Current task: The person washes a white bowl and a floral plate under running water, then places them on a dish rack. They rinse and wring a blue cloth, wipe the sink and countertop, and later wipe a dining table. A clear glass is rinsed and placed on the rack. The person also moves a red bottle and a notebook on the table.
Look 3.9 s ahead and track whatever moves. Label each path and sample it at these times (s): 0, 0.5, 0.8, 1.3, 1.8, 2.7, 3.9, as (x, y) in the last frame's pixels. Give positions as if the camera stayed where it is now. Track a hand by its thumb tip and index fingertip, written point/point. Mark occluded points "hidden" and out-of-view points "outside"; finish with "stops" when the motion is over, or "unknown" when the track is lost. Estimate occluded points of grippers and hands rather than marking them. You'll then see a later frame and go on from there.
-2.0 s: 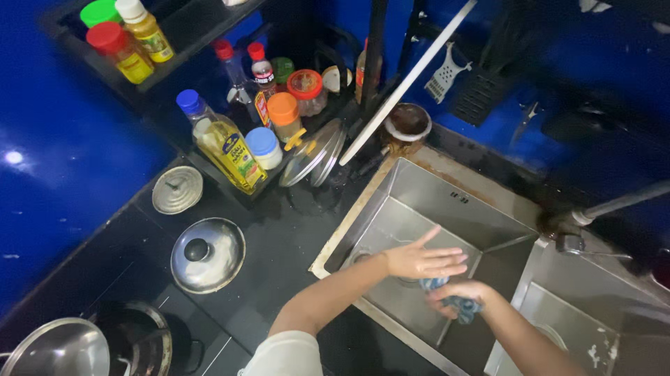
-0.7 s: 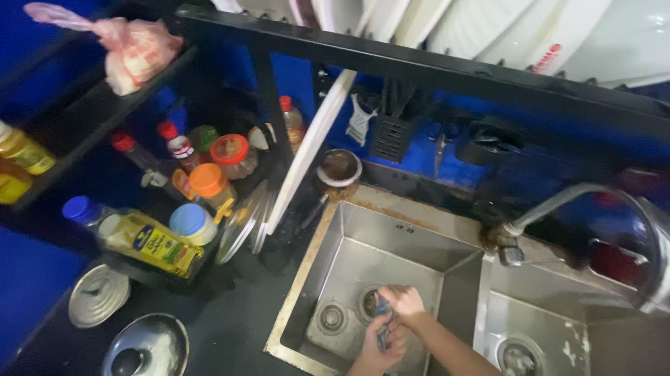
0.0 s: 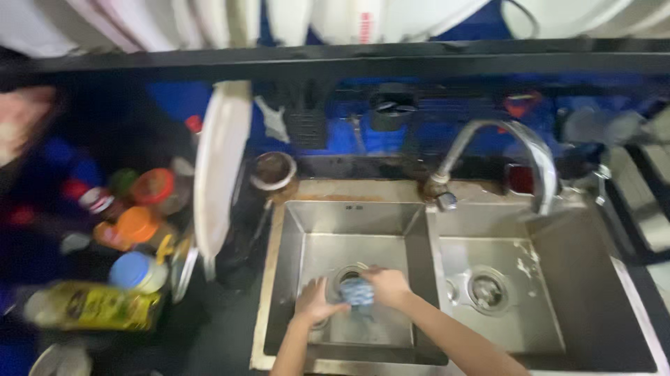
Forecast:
blue zigzag cloth: (357, 292) (390, 283) (385, 302) (359, 289) (357, 290) (372, 278) (295, 307)
left hand: (351, 305)/(331, 279) (364, 295)/(361, 266) (375, 310)/(390, 313) (356, 276)/(355, 274) (376, 298)/(374, 288) (340, 216)/(332, 196) (294, 370)/(278, 353)
right hand: (373, 294)/(361, 273) (392, 298)/(385, 298) (384, 327)/(383, 330) (357, 293)/(362, 282) (366, 294)/(342, 272) (362, 278)/(352, 271) (289, 290)/(282, 300)

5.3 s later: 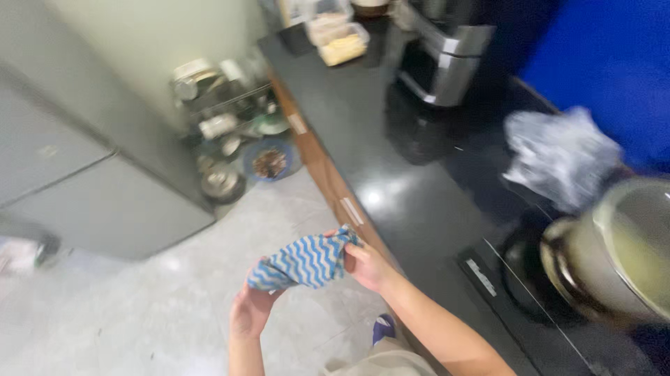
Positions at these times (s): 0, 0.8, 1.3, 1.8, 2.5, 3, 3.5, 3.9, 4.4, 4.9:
blue zigzag cloth: (304, 261) (104, 174) (90, 103) (123, 48) (270, 83) (296, 48) (296, 48) (296, 48) (296, 48) hidden
clear drinking glass: hidden hidden hidden hidden outside outside outside outside (300, 82) (316, 233)
left hand: (248, 286)/(264, 263) (156, 202)/(161, 197) (94, 169)/(114, 154) (203, 142)/(209, 132) (286, 112)/(285, 111) (293, 25)/(290, 17) outside (302, 16)/outside (292, 117)/(325, 102) (303, 249)/(346, 252)
right hand: (342, 241)/(326, 234) (206, 168)/(198, 159) (197, 139)/(193, 132) (186, 95)/(195, 78) (334, 117)/(340, 109) (335, 93)/(342, 84) (298, 18)/(301, 14) (323, 35)/(327, 34) (343, 193)/(350, 190) (334, 343)/(346, 334)

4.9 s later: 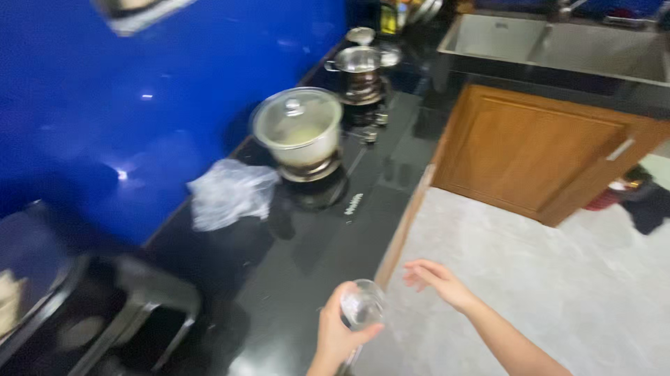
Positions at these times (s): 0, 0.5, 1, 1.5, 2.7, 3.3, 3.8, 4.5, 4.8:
clear drinking glass: (361, 305) (425, 175) (523, 106) (576, 58) (607, 79) (598, 47) (574, 56) (571, 67) (574, 57)
left hand: (380, 326)/(356, 285) (429, 205)/(415, 173) (520, 139)/(509, 112) (563, 90)/(566, 63) (579, 55)/(573, 38) (582, 64)/(579, 62) (561, 71)/(564, 81) (553, 78)/(560, 90) (564, 63)/(558, 70)
right hand: (420, 270)/(408, 270) (492, 191)/(465, 200) (527, 154)/(527, 132) (551, 94)/(573, 74) (588, 103)/(612, 90) (580, 71)/(591, 62) (579, 59)/(579, 66) (576, 67)/(574, 79) (576, 68)/(571, 82)

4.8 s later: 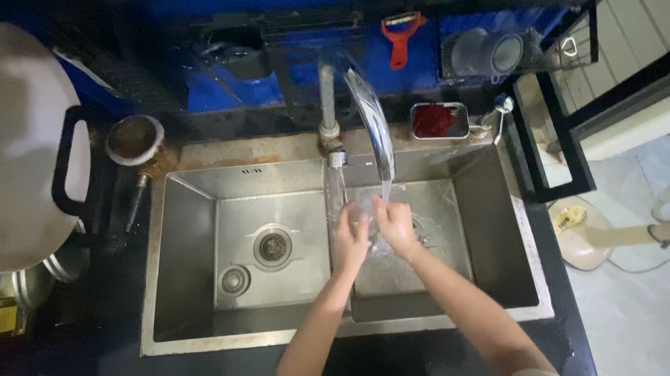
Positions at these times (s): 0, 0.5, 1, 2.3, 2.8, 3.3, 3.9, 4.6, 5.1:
clear drinking glass: (365, 219) (367, 218) (369, 216) (374, 222) (378, 216) (371, 218) (390, 220) (374, 214) (365, 236)
left hand: (357, 213)/(354, 202) (367, 222)/(350, 200) (378, 236)/(360, 201) (385, 242)/(375, 197) (391, 236)/(377, 195) (351, 215)/(385, 212) (401, 242)/(387, 201) (387, 240)/(369, 201) (389, 226)/(360, 202)
right hand: (376, 202)/(378, 217) (374, 210)/(373, 224) (382, 214)/(376, 223) (364, 246)/(359, 214) (386, 222)/(382, 216) (393, 230)/(390, 206) (435, 203)/(424, 198) (368, 165)/(367, 153) (446, 200)/(437, 197)

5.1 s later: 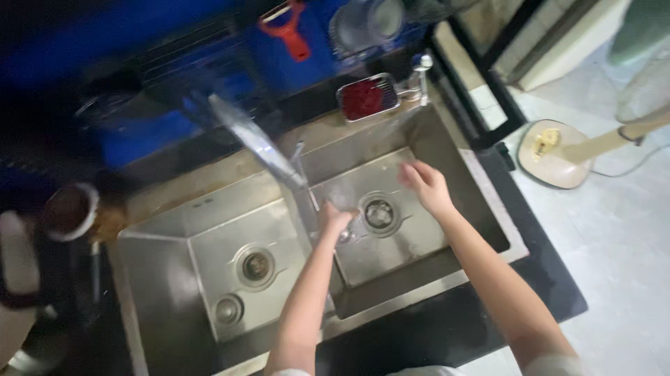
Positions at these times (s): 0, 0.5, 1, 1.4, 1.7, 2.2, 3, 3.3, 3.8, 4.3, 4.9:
clear drinking glass: (343, 225) (400, 212) (386, 218) (377, 222) (371, 219) (294, 228) (265, 253) (336, 202) hidden hidden outside
left hand: (363, 208)/(330, 192) (414, 201)/(412, 178) (393, 205)/(400, 190) (361, 226)/(367, 182) (381, 219)/(362, 180) (303, 214)/(272, 196) (264, 219)/(260, 206) (338, 179)/(329, 143) unknown
right hand: (404, 166)/(397, 166) (499, 215)/(484, 210) (416, 219)/(417, 188) (377, 227)/(376, 187) (368, 232)/(371, 186) (314, 235)/(307, 188) (279, 269)/(269, 220) (361, 206)/(366, 150) outside outside outside

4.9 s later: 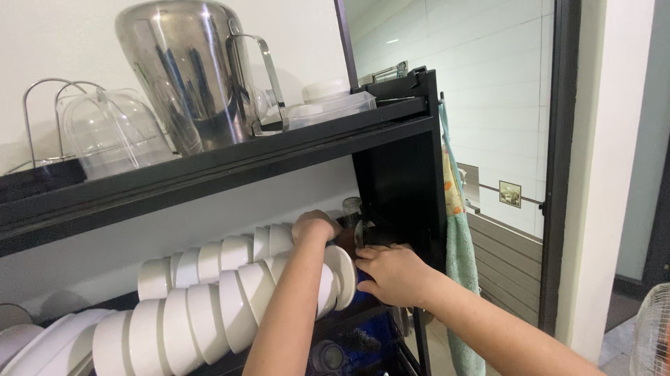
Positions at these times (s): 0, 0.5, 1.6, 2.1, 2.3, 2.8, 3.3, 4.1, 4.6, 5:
left hand: (336, 231)/(323, 229) (354, 237)/(344, 230) (395, 374)/(384, 320) outside outside outside outside unknown
right hand: (360, 289)/(359, 265) (369, 271)/(365, 264) (435, 371)/(425, 354) outside outside outside outside unknown

